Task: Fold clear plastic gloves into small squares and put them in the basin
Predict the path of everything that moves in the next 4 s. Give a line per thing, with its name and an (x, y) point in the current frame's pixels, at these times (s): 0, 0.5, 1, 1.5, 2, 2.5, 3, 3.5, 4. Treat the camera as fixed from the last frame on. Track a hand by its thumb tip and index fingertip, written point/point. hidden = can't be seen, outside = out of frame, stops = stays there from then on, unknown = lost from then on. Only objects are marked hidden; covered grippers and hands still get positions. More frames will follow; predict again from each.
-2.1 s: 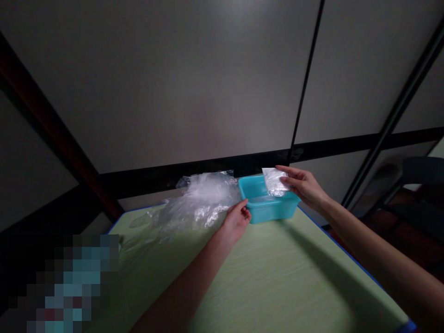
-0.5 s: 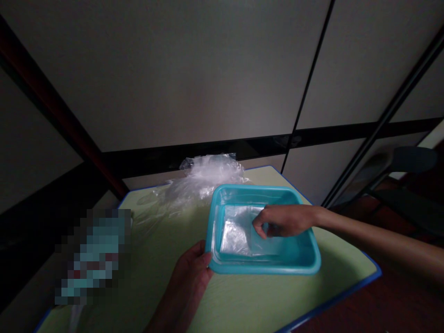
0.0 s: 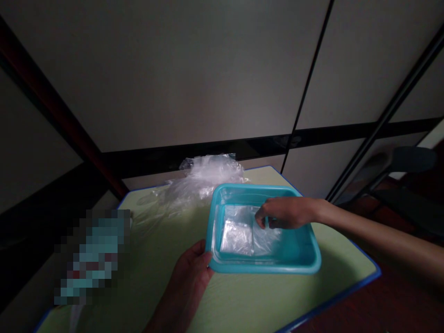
turquoise plastic basin: (263, 229) (265, 219) (273, 177) (266, 177) stops
clear plastic glove folded into a square: (266, 239) (266, 232) (269, 180) (264, 178) (264, 178) hidden hidden hidden hidden
unfolded clear plastic glove: (160, 205) (160, 205) (160, 205) (160, 205) (160, 205) (160, 205) (160, 205) (180, 209) (200, 215)
left hand: (214, 250)/(217, 246) (219, 238)/(218, 240) (249, 183)/(245, 188) (248, 178)/(244, 182) (245, 189)/(241, 192) (204, 221)/(200, 222) (197, 225)/(195, 225) (188, 224)/(178, 219) (188, 224)/(182, 207)
right hand: (273, 225)/(265, 232) (270, 217)/(261, 222) (293, 168)/(290, 160) (288, 171)/(286, 166) (286, 173)/(286, 164) (220, 199)/(213, 196) (187, 199)/(190, 189) (208, 212)/(200, 203) (226, 211)/(227, 214)

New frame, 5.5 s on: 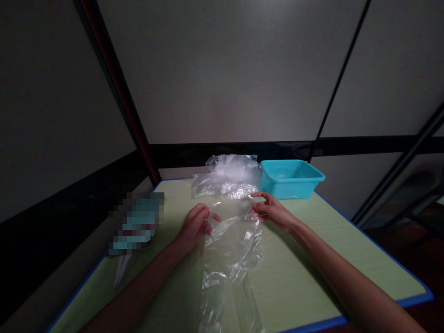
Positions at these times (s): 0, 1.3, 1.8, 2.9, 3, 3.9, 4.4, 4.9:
left hand: (213, 209)/(208, 213) (215, 211)/(205, 199) (218, 213)/(208, 199) (212, 213)/(204, 201) (211, 215)/(205, 201) (224, 229)/(225, 214) (229, 238)/(226, 215) (233, 239)/(228, 219)
right hand: (252, 205)/(252, 197) (251, 206)/(246, 204) (251, 214)/(248, 207) (264, 234)/(252, 214) (264, 232)/(254, 212) (255, 229)/(247, 205) (271, 225)/(260, 202) (254, 215)/(244, 209)

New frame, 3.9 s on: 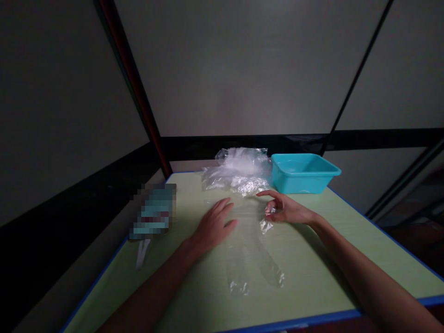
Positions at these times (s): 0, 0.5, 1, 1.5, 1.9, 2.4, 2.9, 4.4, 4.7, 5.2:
unfolded clear plastic glove: (244, 236) (246, 236) (248, 242) (247, 245) (251, 246) (248, 242) (246, 245) (243, 241) (248, 239) (250, 243)
left hand: (235, 220)/(236, 205) (239, 228)/(236, 207) (243, 230)/(239, 210) (241, 231)/(240, 208) (246, 233)/(235, 212) (240, 219)/(234, 205) (244, 225)/(239, 207) (221, 213)/(219, 202) (244, 209)/(237, 194) (273, 219)/(263, 202)
right hand: (267, 221)/(258, 197) (282, 217)/(271, 195) (265, 207)/(255, 202) (241, 225)/(242, 206) (242, 230)/(236, 209) (246, 214)/(242, 201) (243, 224)/(241, 206) (265, 214)/(263, 199) stops

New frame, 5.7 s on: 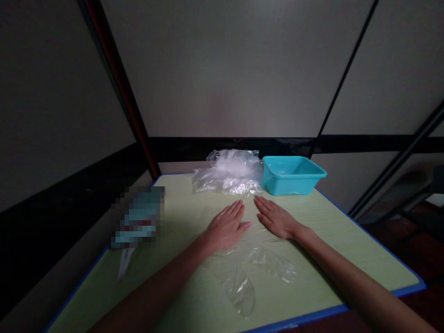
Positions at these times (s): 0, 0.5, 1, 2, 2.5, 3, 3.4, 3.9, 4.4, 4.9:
unfolded clear plastic glove: (241, 246) (232, 245) (231, 244) (229, 241) (229, 242) (230, 242) (235, 239) stops
left hand: (250, 224)/(244, 207) (240, 226)/(236, 208) (217, 224)/(214, 207) (226, 218)/(217, 199) (249, 222)/(243, 205) (217, 223)/(217, 207) unknown

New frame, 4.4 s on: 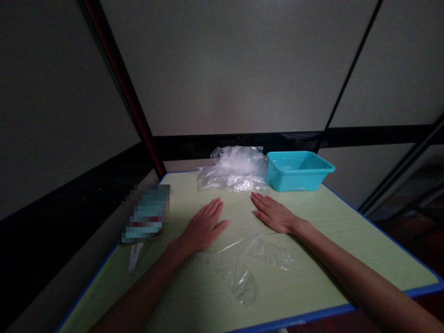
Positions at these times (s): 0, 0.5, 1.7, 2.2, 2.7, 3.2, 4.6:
right hand: (254, 213)/(251, 197) (264, 205)/(259, 191) (257, 244)/(255, 218) unknown

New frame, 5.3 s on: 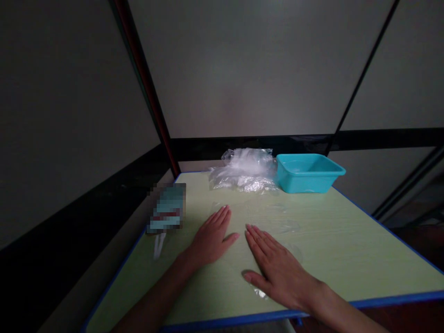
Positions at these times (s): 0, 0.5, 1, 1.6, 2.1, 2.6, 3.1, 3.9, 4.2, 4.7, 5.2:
unfolded clear plastic glove: (252, 237) (251, 237) (252, 240) (251, 241) (250, 237) (249, 226) (255, 217) (259, 223) (253, 235) (255, 241) (255, 241)
left hand: (237, 236)/(231, 211) (232, 235)/(227, 210) (232, 235)/(226, 209) (227, 227)/(232, 226) (232, 265)/(240, 241) (215, 229)/(222, 225) (219, 214)/(223, 215) (228, 188)/(229, 195) (227, 200)/(228, 206) (226, 206)/(226, 210) (222, 204)/(222, 209)
right hand: (247, 278)/(245, 234) (247, 289)/(244, 235) (256, 296)/(250, 240) (264, 294)/(251, 293) (270, 253)/(268, 260) (279, 224)/(278, 229) (297, 205)/(295, 207) (289, 171)/(292, 170) (268, 189)/(269, 188) (263, 194)/(264, 191) (265, 204)/(261, 204)

